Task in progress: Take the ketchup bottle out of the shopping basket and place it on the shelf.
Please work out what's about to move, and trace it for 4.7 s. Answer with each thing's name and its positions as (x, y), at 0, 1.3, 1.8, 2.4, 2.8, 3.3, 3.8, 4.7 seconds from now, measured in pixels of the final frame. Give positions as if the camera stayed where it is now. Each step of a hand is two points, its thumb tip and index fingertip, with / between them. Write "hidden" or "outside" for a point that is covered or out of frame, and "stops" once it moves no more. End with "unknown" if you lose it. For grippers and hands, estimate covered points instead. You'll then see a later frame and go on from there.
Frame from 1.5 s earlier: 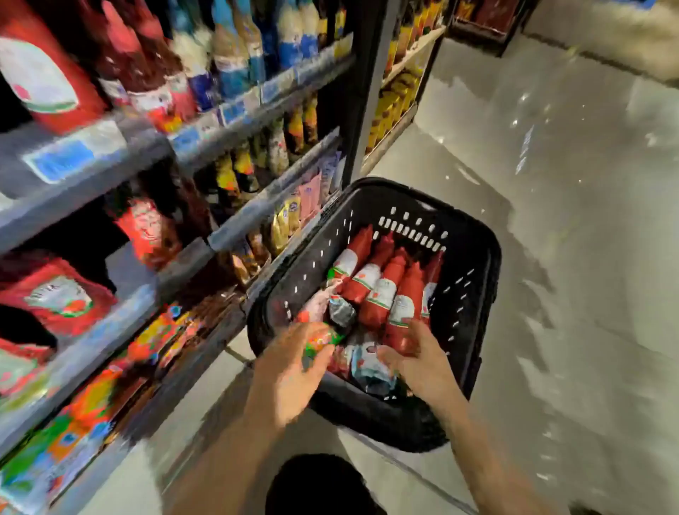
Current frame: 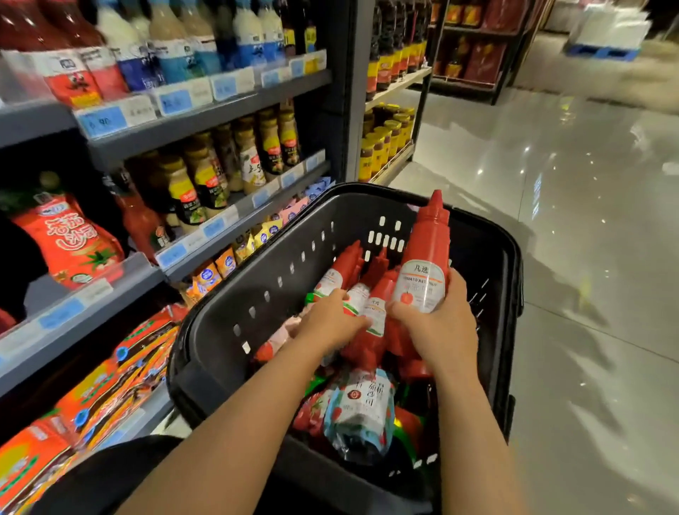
red ketchup squeeze bottle: (422, 271) (302, 257) outside outside outside hidden hidden hidden
red ketchup squeeze bottle: (373, 316) outside hidden hidden hidden hidden outside outside
left hand: (373, 321)/(348, 295) (140, 303)/(40, 254) outside outside outside outside outside outside
right hand: (387, 302)/(433, 267) (270, 297)/(316, 237) outside outside outside outside outside outside

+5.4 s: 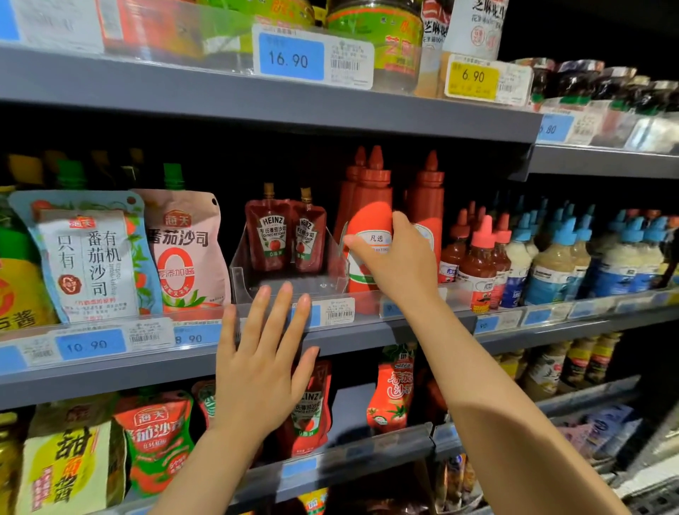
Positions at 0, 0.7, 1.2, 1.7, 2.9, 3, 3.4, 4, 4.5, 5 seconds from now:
red ketchup squeeze bottle: hidden outside outside outside outside (633, 289) (490, 216) (430, 227) (419, 226) (434, 211)
red ketchup squeeze bottle: hidden outside outside outside (438, 366) (368, 312) (288, 252) (303, 250) (305, 249) (464, 270)
left hand: (309, 338)/(297, 292) outside outside outside (473, 438)/(396, 363) (400, 378)/(331, 324) (320, 318)/(259, 276) (337, 313)/(277, 271) (341, 312)/(278, 271) (442, 328)/(410, 271)
right hand: (343, 236)/(382, 221) outside outside outside (572, 358)/(645, 340) (525, 290)/(596, 281) (441, 212)/(508, 212) (396, 236)/(456, 223) (395, 264)/(435, 241) (467, 295)/(480, 247)

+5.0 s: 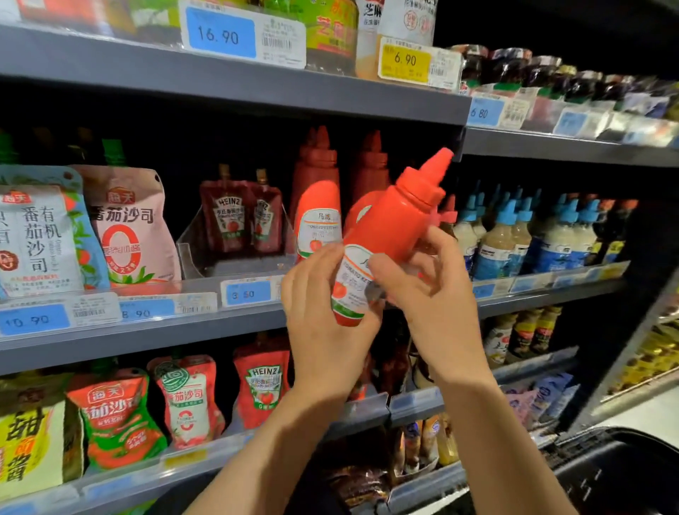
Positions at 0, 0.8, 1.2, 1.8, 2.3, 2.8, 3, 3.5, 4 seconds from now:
red ketchup squeeze bottle: (384, 240) (420, 193) (389, 183) (375, 204) (367, 211) stops
left hand: (375, 297)/(342, 243) (285, 293)/(267, 251) (281, 294)/(265, 254) (281, 294)/(266, 256) (283, 296)/(268, 258) outside/(653, 504) outside outside outside
right hand: (380, 260)/(403, 220) (398, 207)/(444, 169) (379, 198)/(417, 150) (369, 221)/(397, 175) (367, 249)/(399, 200) outside outside outside outside

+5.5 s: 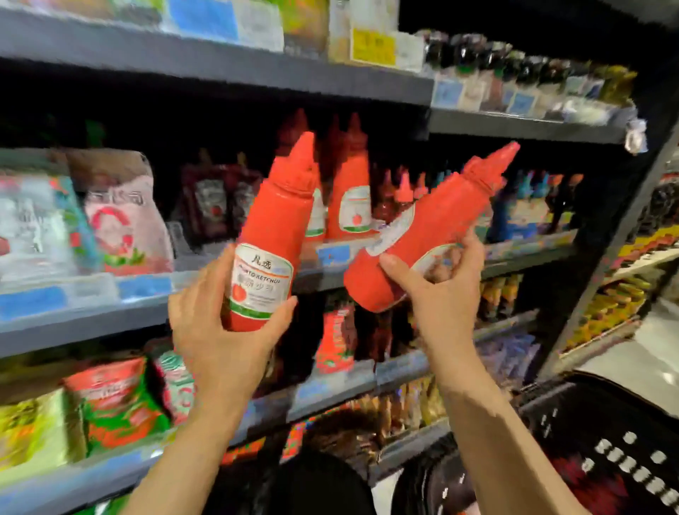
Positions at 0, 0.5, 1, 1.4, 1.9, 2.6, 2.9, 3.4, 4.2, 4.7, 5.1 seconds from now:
red ketchup squeeze bottle: (426, 231) (359, 165) (335, 169) (330, 166) (306, 187) stops
red ketchup squeeze bottle: (272, 240) (188, 209) (185, 209) (184, 211) (182, 210) (425, 226) (447, 207) (426, 179) (405, 170) (380, 169) (377, 169)
left hand: (290, 300)/(234, 246) (225, 271)/(157, 219) (224, 269)/(154, 221) (227, 270)/(155, 218) (225, 268)/(151, 220) (368, 270)/(349, 210) (326, 274)/(306, 228) (262, 283)/(249, 248) stops
right hand: (380, 260)/(442, 225) (311, 201)/(379, 166) (296, 197)/(365, 161) (293, 194)/(357, 158) (298, 202)/(329, 178) (364, 245)/(399, 222) (410, 216)/(451, 189) (390, 197)/(435, 165) (384, 192)/(409, 162) (359, 190)/(388, 156) (360, 188)/(386, 155)

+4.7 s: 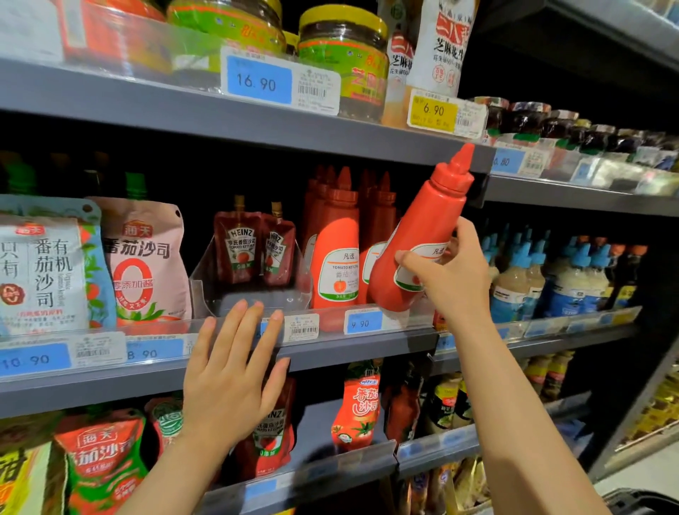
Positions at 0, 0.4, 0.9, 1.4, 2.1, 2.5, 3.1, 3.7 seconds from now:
red ketchup squeeze bottle: (421, 234) (417, 233) (426, 235) (406, 242) (390, 249) (393, 250) (393, 250) (402, 252)
left hand: (280, 348)/(269, 307) (280, 349)/(269, 308) (281, 348)/(270, 306) (282, 349)/(270, 310) (348, 302)/(331, 256) (346, 302)/(324, 260) (347, 305)/(330, 260) (352, 300)/(333, 257)
right hand: (396, 254)/(430, 219) (397, 253)/(428, 218) (403, 255)/(438, 225) (387, 265)/(413, 231) (381, 278)/(415, 244) (417, 235)/(408, 227) (405, 193)/(392, 205) (374, 278)/(412, 242)

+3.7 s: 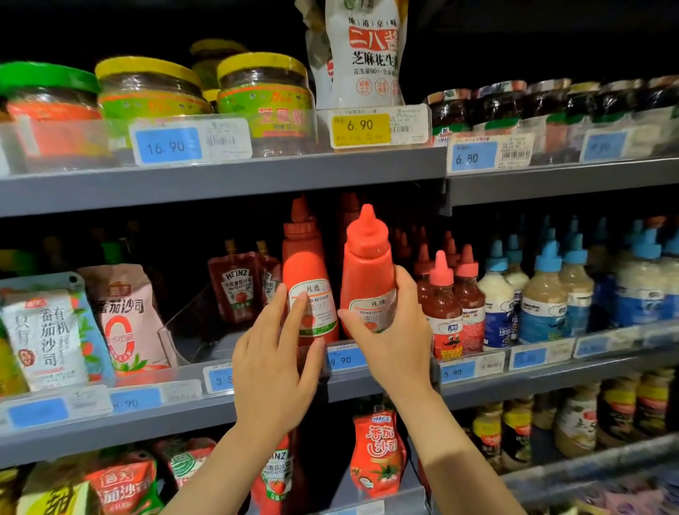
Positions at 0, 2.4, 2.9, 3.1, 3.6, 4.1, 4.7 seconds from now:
red ketchup squeeze bottle: (349, 223) (349, 223) (349, 223) (355, 272) (349, 266) (342, 255) (331, 238)
red ketchup squeeze bottle: (368, 278) hidden (281, 355) (281, 357) (248, 364) (315, 330) (374, 274)

